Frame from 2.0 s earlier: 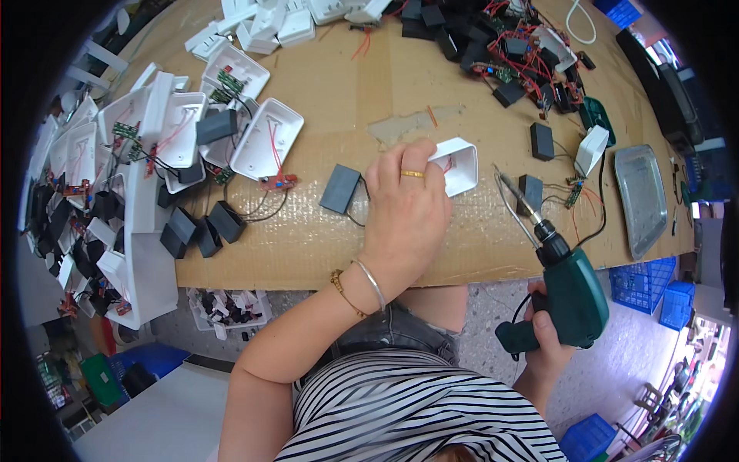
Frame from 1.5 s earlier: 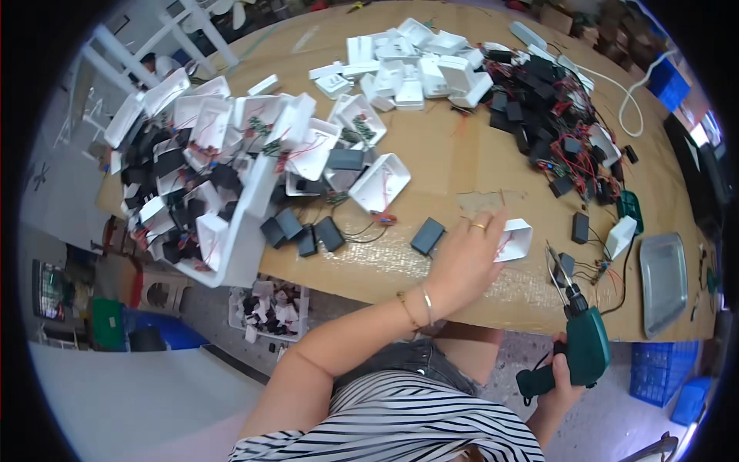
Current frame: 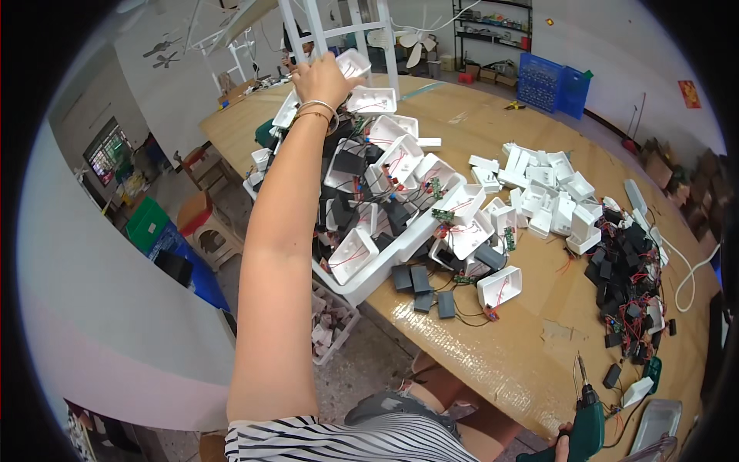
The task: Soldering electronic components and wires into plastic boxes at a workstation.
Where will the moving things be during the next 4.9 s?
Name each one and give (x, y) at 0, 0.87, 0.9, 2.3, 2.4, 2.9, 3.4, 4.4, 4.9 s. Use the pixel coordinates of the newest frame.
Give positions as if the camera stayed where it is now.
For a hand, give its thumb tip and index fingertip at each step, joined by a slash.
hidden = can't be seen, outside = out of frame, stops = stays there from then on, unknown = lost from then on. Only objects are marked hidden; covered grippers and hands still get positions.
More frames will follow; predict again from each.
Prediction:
green soldering gun: (587, 425) (589, 434) (590, 437) outside outside (608, 447) (597, 418) (560, 457) (557, 450)
white plastic box: (582, 223) (582, 223) (580, 220) (557, 355) (557, 355) (557, 355) (557, 355) (561, 359) (562, 360)
black battery holder with wired circuit board: hidden hidden hidden (542, 435) (539, 429) (532, 425) (507, 403) (485, 359) (479, 358)
left hand: (365, 79)/(331, 64) (587, 197)/(574, 172) (594, 211)/(578, 188) (584, 422)/(603, 407) (584, 419)/(601, 403) (566, 421)/(569, 413) (541, 390)/(546, 387) (546, 367)/(550, 361) (545, 368)/(547, 361)
right hand: (566, 433)/(581, 415) (569, 441)/(581, 430) (569, 442)/(581, 430) outside outside (576, 435)/(597, 424) (550, 414)/(582, 393) (539, 455)/(554, 441) (530, 449)/(546, 438)

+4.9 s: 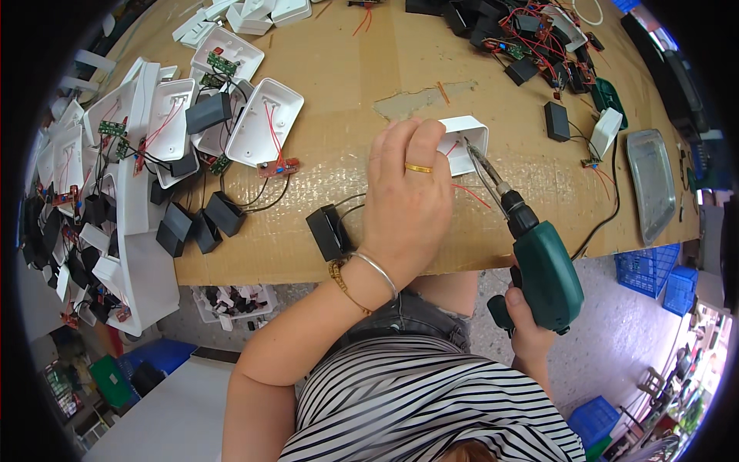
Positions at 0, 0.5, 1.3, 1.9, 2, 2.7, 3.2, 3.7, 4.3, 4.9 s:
left hand: (439, 173)/(432, 161) (441, 173)/(434, 167) (442, 168)/(437, 150) (441, 169)/(439, 146) (442, 174)/(437, 163) (444, 169)/(439, 153) (443, 174)/(440, 163) unknown
right hand: (505, 295)/(519, 259) (510, 291)/(528, 255) (515, 291)/(534, 252) (516, 289)/(532, 253) (519, 289)/(532, 254) (524, 286)/(533, 254) (519, 285)/(532, 256) (526, 291)/(537, 251) (526, 291)/(537, 252) (521, 290)/(533, 251)

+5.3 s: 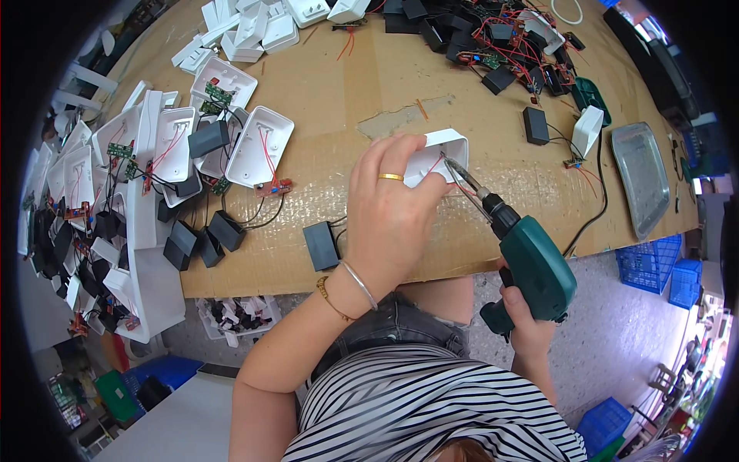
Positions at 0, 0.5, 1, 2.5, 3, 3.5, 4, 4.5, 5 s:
green soldering gun: (537, 266) (539, 265) (538, 266) (541, 271) (541, 269) (541, 270) (539, 270) (559, 300) (561, 296)
white plastic box: (436, 158) (437, 155) (436, 157) (449, 164) stops
left hand: (437, 194)/(435, 184) (430, 174)/(421, 170) (427, 171)/(420, 164) (433, 183)/(426, 173) (432, 180)/(429, 178) unknown
right hand: (505, 292)/(519, 254) (509, 291)/(522, 254) (507, 291)/(521, 254) (509, 294)/(520, 260) (509, 290)/(524, 257) (507, 292)/(524, 258) (503, 292)/(516, 262) (519, 318)/(532, 274) (529, 316)/(539, 271)

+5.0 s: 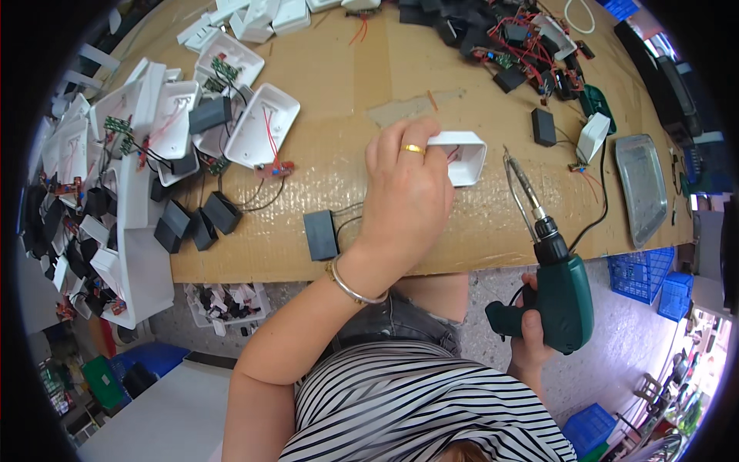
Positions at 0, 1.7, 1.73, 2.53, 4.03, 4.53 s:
green soldering gun: (562, 298) (566, 251) (569, 249) (561, 218) (572, 227) (574, 220)
white plastic box: hidden hidden hidden outside (422, 173) (422, 173)
black battery holder with wired circuit board: hidden hidden hidden hidden outside (401, 73)
left hand: (441, 172)/(437, 169) (223, 304)/(217, 309) (235, 302)/(230, 306) (396, 3)/outside (358, 30)/(362, 25) outside
right hand: (531, 316)/(540, 272) (526, 272)/(536, 231) (530, 273)/(540, 232) (551, 250)/(535, 210) (563, 255)/(536, 219) (564, 243)/(539, 214)

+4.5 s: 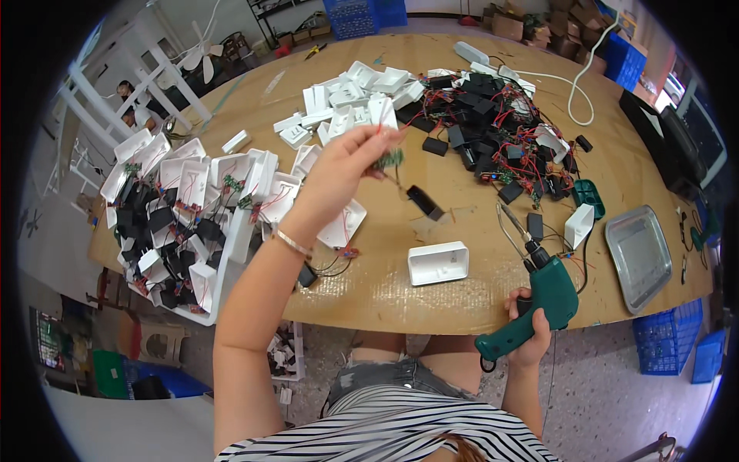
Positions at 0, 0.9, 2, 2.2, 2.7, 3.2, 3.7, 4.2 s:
green soldering gun: (552, 292) (534, 302) (514, 361) (512, 359) (514, 354) stops
black battery holder with wired circuit board: (424, 202) (403, 339) (359, 308) stops
left hand: (384, 137)/(399, 144) (426, 314)/(426, 303) (431, 279)/(429, 277) stops
right hand: (543, 310)/(525, 291) (466, 315)/(491, 282) (487, 368)/(502, 346) (481, 368)/(498, 346) (479, 367)/(502, 342) stops

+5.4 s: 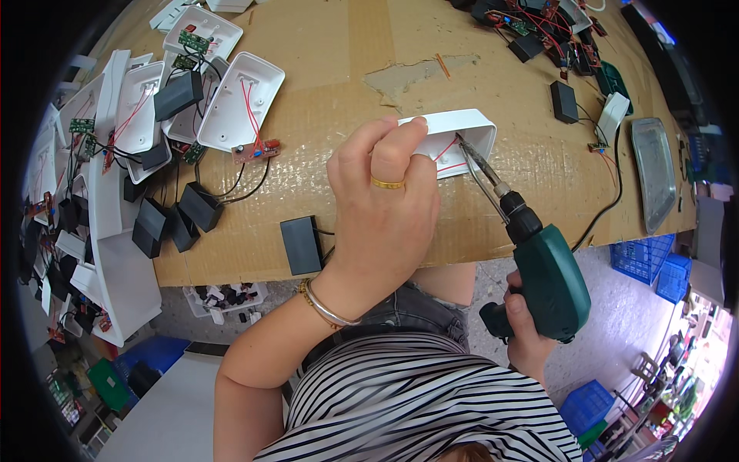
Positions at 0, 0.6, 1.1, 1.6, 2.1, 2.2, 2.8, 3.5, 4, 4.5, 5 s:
green soldering gun: (551, 281) (550, 282) (553, 294) (553, 298) (553, 301) (553, 301) (554, 299) (557, 285) (554, 272) (557, 271) (558, 287)
black battery holder with wired circuit board: hidden (300, 246) (301, 244) (302, 244) (302, 245) (300, 245) (312, 236) stops
right hand: (512, 298)/(520, 276) (505, 301)/(518, 270) (510, 313)/(529, 274) (511, 314)/(530, 275) (513, 317)/(530, 279) (513, 317)/(530, 279) (514, 316)/(530, 277) (512, 303)/(535, 259) (510, 293)/(532, 252) (511, 291)/(527, 262) (512, 303)/(537, 261)

